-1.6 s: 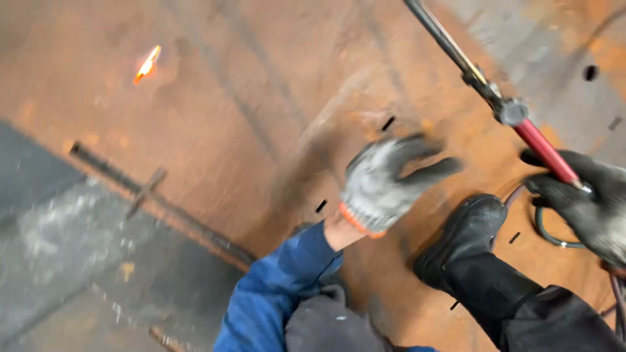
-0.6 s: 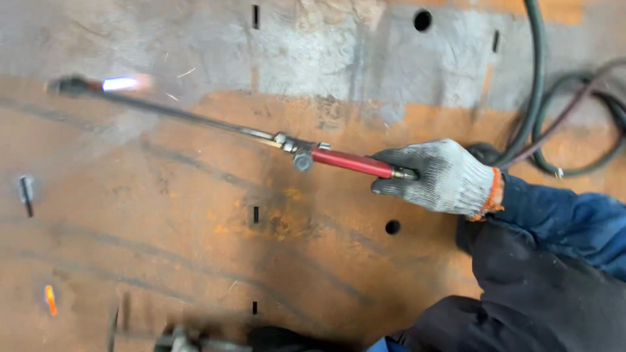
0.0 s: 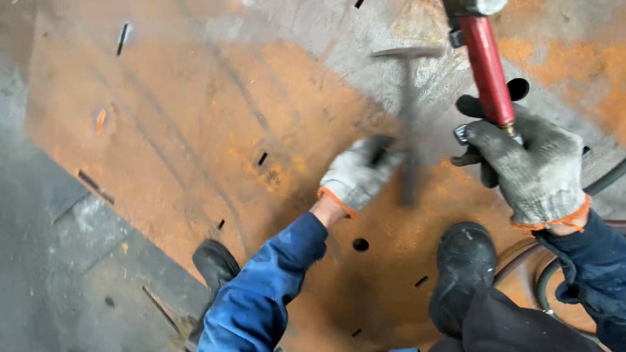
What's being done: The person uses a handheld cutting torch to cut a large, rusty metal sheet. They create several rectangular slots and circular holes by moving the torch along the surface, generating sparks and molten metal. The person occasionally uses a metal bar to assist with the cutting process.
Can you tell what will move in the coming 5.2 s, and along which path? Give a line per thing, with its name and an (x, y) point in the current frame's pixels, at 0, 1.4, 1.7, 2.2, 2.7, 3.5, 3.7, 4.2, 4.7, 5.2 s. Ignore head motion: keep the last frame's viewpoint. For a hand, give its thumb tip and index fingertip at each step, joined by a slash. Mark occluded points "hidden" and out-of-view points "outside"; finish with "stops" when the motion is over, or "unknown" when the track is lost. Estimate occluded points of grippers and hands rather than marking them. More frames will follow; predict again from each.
red-handled cutting torch: (474, 24) (389, 98) (375, 123) (373, 139) (374, 138) (366, 127) stops
metal chipping hammer: (408, 115) hidden hidden hidden (495, 168) stops
left hand: (391, 148)/(381, 135) (322, 182)/(291, 107) (320, 203)/(300, 136) (370, 208)/(337, 154) (393, 183)/(371, 149) (391, 170)/(382, 148) (390, 169)/(385, 149) (387, 168)/(382, 150) (391, 169)/(383, 148) (392, 170)/(384, 147)
right hand: (470, 130)/(470, 110) (405, 193)/(409, 188) (394, 210)/(402, 199) (408, 221)/(417, 205) (419, 218)/(428, 205) (413, 216)/(422, 203) (414, 216)/(423, 205) (408, 216)/(417, 205) stops

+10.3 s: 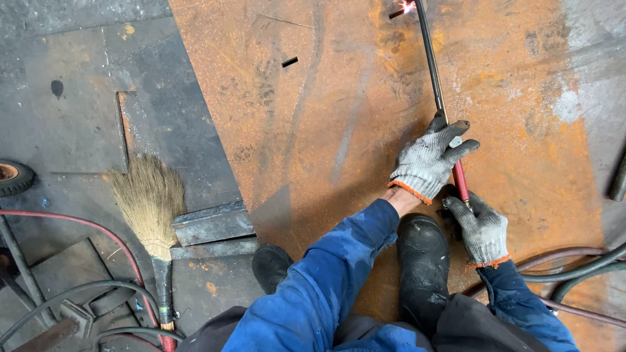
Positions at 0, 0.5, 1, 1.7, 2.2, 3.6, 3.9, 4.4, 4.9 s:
left hand: (473, 148)/(466, 127) (475, 148)/(466, 127) (475, 147)/(466, 127) (478, 148)/(465, 128) (478, 149)/(466, 129) (478, 150)/(465, 132) (477, 151)/(467, 134) (472, 153)/(475, 140) (465, 155)/(481, 148)

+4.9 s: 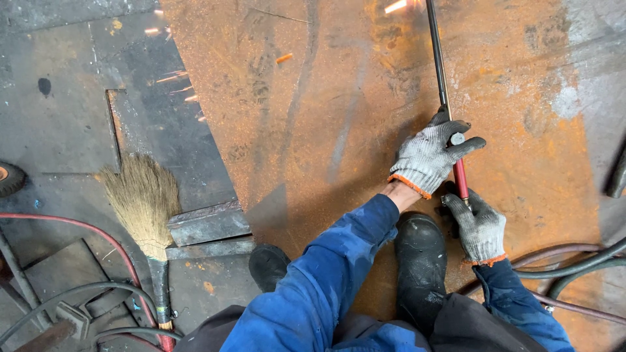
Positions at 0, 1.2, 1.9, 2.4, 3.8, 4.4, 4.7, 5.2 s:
left hand: (464, 153)/(480, 145) (476, 154)/(478, 138) (486, 149)/(469, 130) stops

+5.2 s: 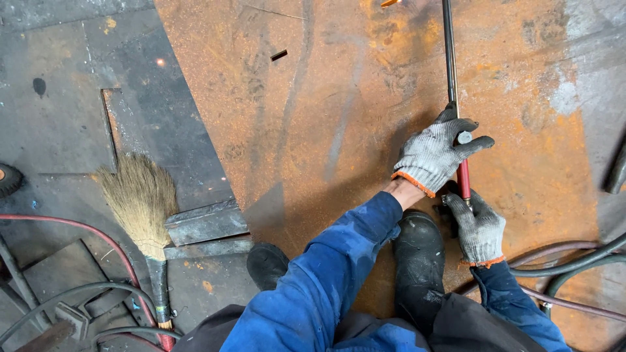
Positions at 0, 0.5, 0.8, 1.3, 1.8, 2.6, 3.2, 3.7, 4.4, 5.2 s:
red-handled cutting torch: (453, 96) (452, 97) (452, 96) (450, 96) (446, 95) (442, 94) stops
left hand: (489, 147)/(471, 128) (489, 147)/(470, 129) (489, 147)/(469, 130) (488, 145)/(469, 128) (484, 143)/(464, 126) (482, 143)/(462, 125) stops

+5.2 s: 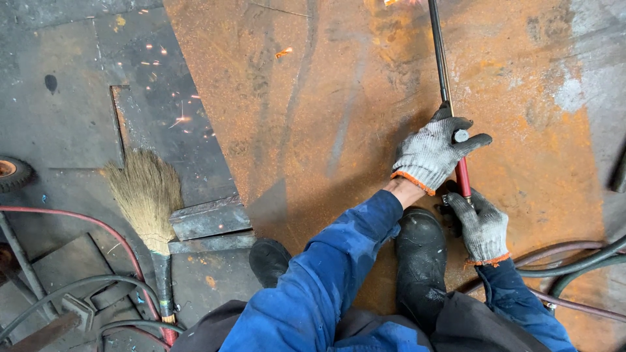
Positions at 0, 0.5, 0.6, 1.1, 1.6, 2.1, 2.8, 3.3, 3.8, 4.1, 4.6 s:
red-handled cutting torch: (445, 95) (442, 95) (442, 95) (441, 95) (442, 96) (442, 96) (427, 98) (381, 113) (370, 115) (365, 119) (370, 122)
metal chipping hammer: (619, 171) (619, 171) (619, 171) (619, 171) (619, 171) (619, 171) (619, 171) outside (508, 22) (476, 19) (531, 10)
left hand: (487, 144)/(464, 126) (486, 145)/(463, 128) (485, 144)/(462, 128) (485, 144)/(460, 127) (485, 144)/(460, 128) (486, 145)/(460, 130) (458, 166)/(457, 140) (419, 183)/(415, 156) (411, 185)/(404, 161) (411, 187)/(403, 162) (415, 189)/(408, 165)
right hand: (453, 199)/(459, 191) (453, 200)/(459, 191) (453, 200)/(458, 192) (453, 199)/(458, 190) (454, 199)/(458, 190) (454, 200)/(458, 191) (545, 179)/(542, 174) (575, 148)/(568, 142) (476, 83)/(483, 87) (461, 79)/(471, 84) (490, 71)/(498, 80)

